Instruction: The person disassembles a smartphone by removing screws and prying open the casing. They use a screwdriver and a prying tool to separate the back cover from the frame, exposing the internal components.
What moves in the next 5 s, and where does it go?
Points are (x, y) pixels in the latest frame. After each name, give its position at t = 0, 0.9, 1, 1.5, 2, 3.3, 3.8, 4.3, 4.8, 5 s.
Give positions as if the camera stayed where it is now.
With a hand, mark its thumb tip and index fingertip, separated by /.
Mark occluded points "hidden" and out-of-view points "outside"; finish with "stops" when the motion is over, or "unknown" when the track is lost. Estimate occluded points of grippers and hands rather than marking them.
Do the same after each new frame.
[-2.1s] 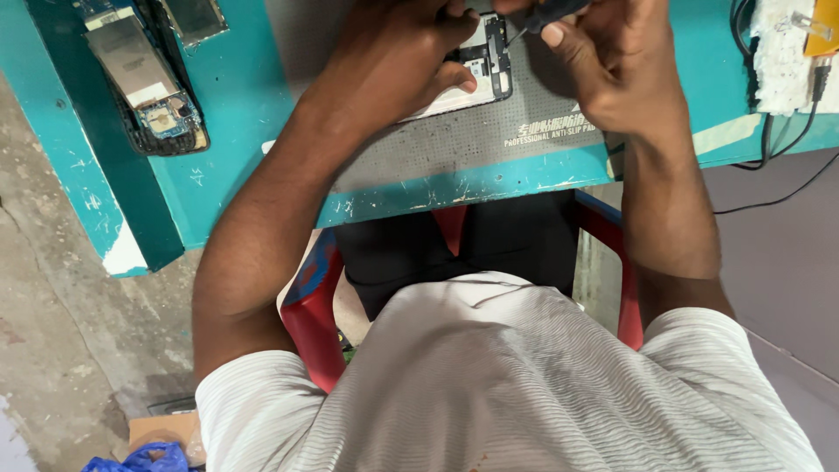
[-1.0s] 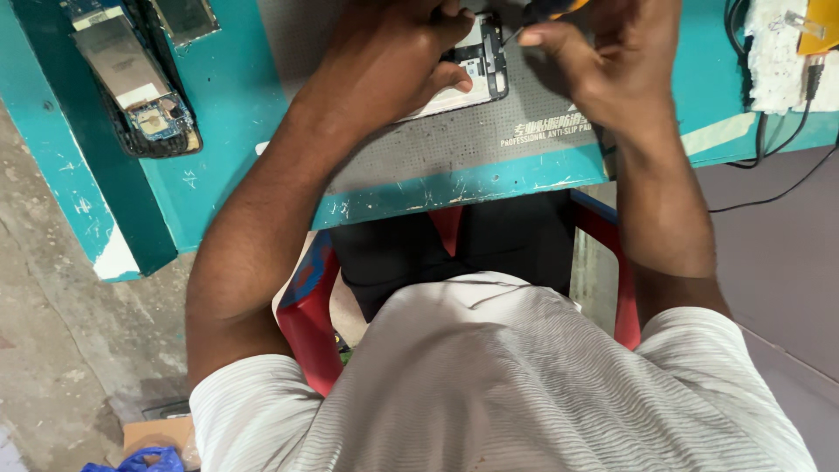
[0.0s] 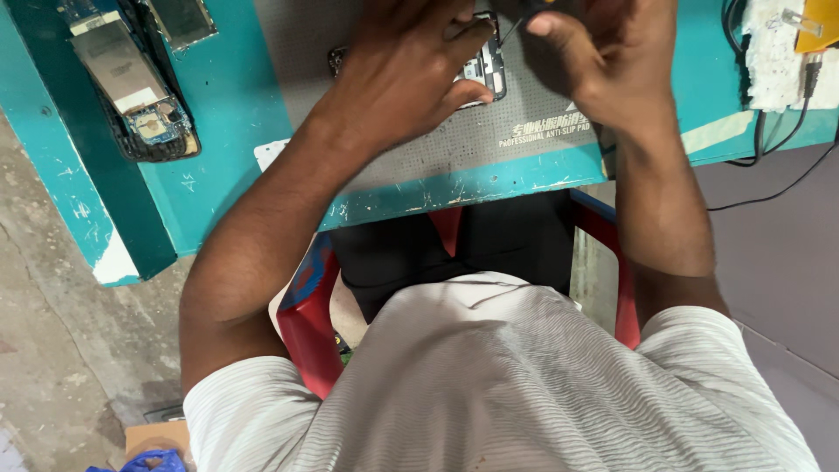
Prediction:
black and orange screwdriver: (540, 4) (540, 8) (537, 8) (538, 10) (532, 11) (564, 24) (564, 28) (560, 29) (551, 30) (548, 31)
left hand: (480, 108)/(482, 37) (492, 102)/(481, 26) (492, 102)/(480, 29) (492, 103)/(480, 26) (493, 104)/(482, 27) (493, 113)/(482, 19) (489, 110)/(488, 14) stops
right hand: (543, 37)/(566, 0) (542, 37)/outside (531, 41)/outside (540, 36)/outside (538, 31)/outside (538, 52)/outside (532, 59)/outside (532, 61)/outside (515, 69)/(574, 2) (519, 56)/(564, 10)

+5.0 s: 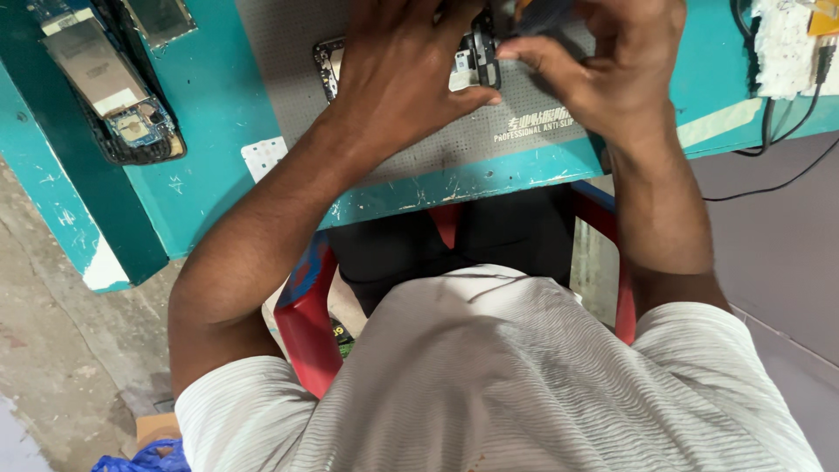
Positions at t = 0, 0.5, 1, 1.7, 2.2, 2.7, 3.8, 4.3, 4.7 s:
black and orange screwdriver: (541, 13) (536, 14) (546, 19) (545, 7) (545, 8) (552, 8) (542, 14) (550, 18) (562, 11)
left hand: (490, 99)/outside (489, 97)/(478, 8) (487, 99)/outside (493, 103)/(475, 5) (490, 105)/(475, 8) (487, 108)/(470, 13) stops
right hand: (512, 40)/outside (524, 44)/(551, 1) (524, 41)/outside (521, 49)/outside (512, 59)/outside (516, 52)/outside (521, 61)/outside (509, 63)/outside (520, 53)/outside

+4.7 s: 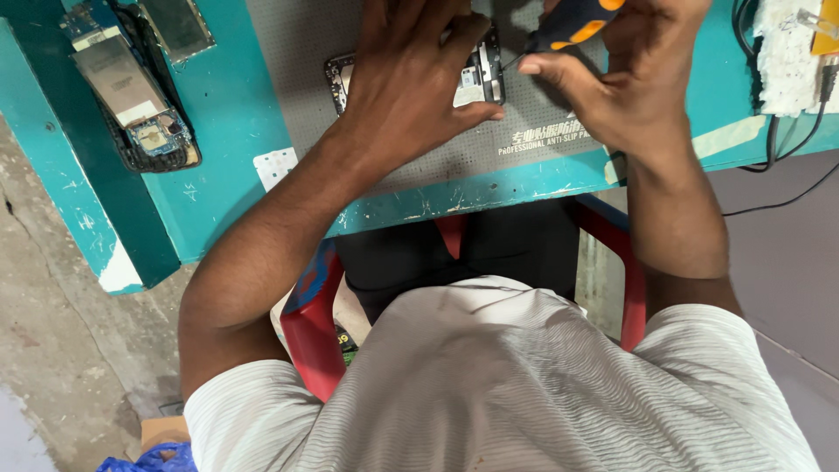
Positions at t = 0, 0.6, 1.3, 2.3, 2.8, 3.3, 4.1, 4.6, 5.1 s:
black and orange screwdriver: (568, 25) (560, 22) (542, 35) (553, 33) (542, 29) (552, 34) (555, 30) (569, 25) (576, 27)
left hand: (493, 120)/(478, 29) (493, 117)/(476, 33) (493, 118)/(476, 34) (495, 118)/(478, 32) (494, 115)/(480, 32) (492, 118)/(477, 34) (489, 113)/(477, 22) (492, 114)/(482, 15) (485, 118)/(465, 19)
right hand: (526, 64)/outside (520, 74)/outside (521, 65)/(560, 15) (514, 78)/(581, 3) (513, 75)/outside (521, 71)/outside (528, 55)/outside (562, 28)/outside (576, 16)/(580, 22)

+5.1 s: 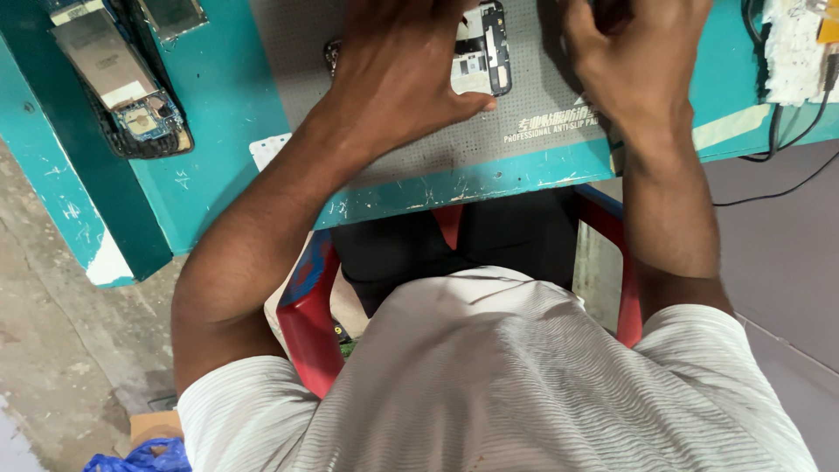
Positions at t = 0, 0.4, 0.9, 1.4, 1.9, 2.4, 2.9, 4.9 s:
opened smartphone with black frame and white interior: (418, 62) (423, 65) (408, 30) (346, 3) hidden hidden hidden (443, 115)
black and orange screwdriver: (584, 11) (589, 13) (588, 28) (588, 28) (588, 28) (588, 28) (588, 28) hidden
left hand: (488, 106)/(468, 1) (487, 96)/(475, 9) (485, 48)/outside (398, 4)/outside (414, 27)/(442, 2) (418, 31)/(448, 8) unknown
right hand: outside/(588, 6) (556, 15)/(588, 0) (551, 65)/outside (550, 70)/outside (550, 72)/(599, 2) (556, 74)/(602, 9) (555, 77)/(595, 16) unknown

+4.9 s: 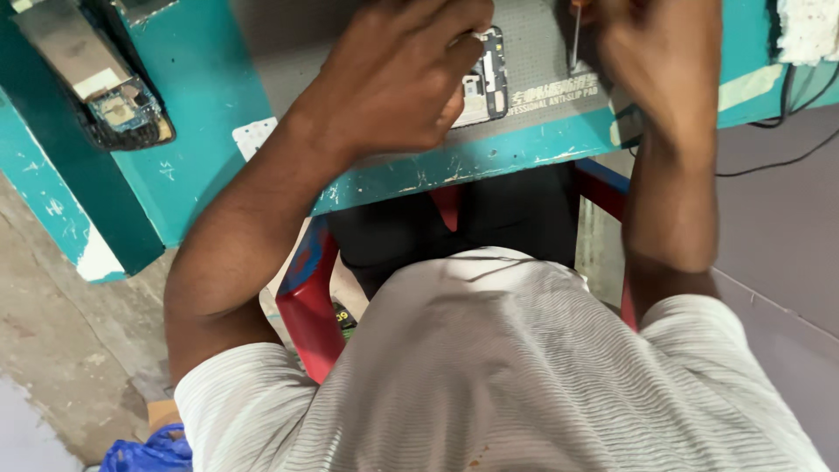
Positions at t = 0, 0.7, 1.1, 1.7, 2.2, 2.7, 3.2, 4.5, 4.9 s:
black and orange screwdriver: hidden (623, 64) (609, 71) (600, 70) (597, 72) (594, 76) (579, 54) (577, 54) (580, 69)
left hand: (447, 79)/(459, 56) (461, 110)/(455, 63) (471, 131)/(461, 65) (479, 133)/(463, 69) (480, 125)/(467, 65) (479, 128)/(466, 65) (472, 119)/(469, 70) (451, 74)/(424, 84) (447, 74)/(423, 87)

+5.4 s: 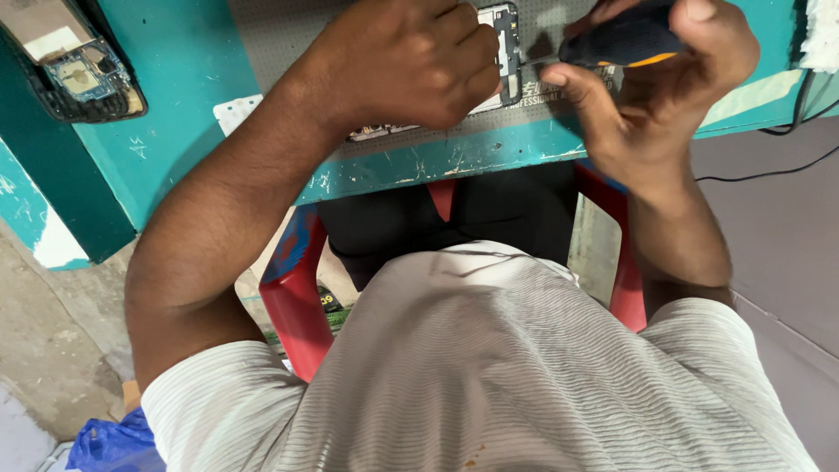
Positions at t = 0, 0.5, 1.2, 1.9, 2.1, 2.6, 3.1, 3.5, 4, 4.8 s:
black and orange screwdriver: (611, 41) (611, 27) (637, 68) (615, 101) (617, 103) (581, 104) (562, 121) (573, 109) (582, 101) (575, 104)
left hand: (458, 47)/(426, 67) (465, 52)/(440, 62) (465, 45)/(445, 58) (467, 49)/(441, 62) (467, 46)/(442, 61) (469, 56)/(450, 63) (459, 52)/(452, 55) (469, 54)/(453, 50) (478, 59)/(453, 53) (492, 67)/(454, 51)
right hand: (551, 70)/(682, 11) (556, 67)/outside (571, 90)/(769, 62) (537, 106)/(698, 98) (538, 109)/(698, 107) (526, 143)/(608, 99) (549, 114)/(587, 119) (534, 111)/(608, 105) (515, 123)/(629, 103) (532, 116)/(608, 95)

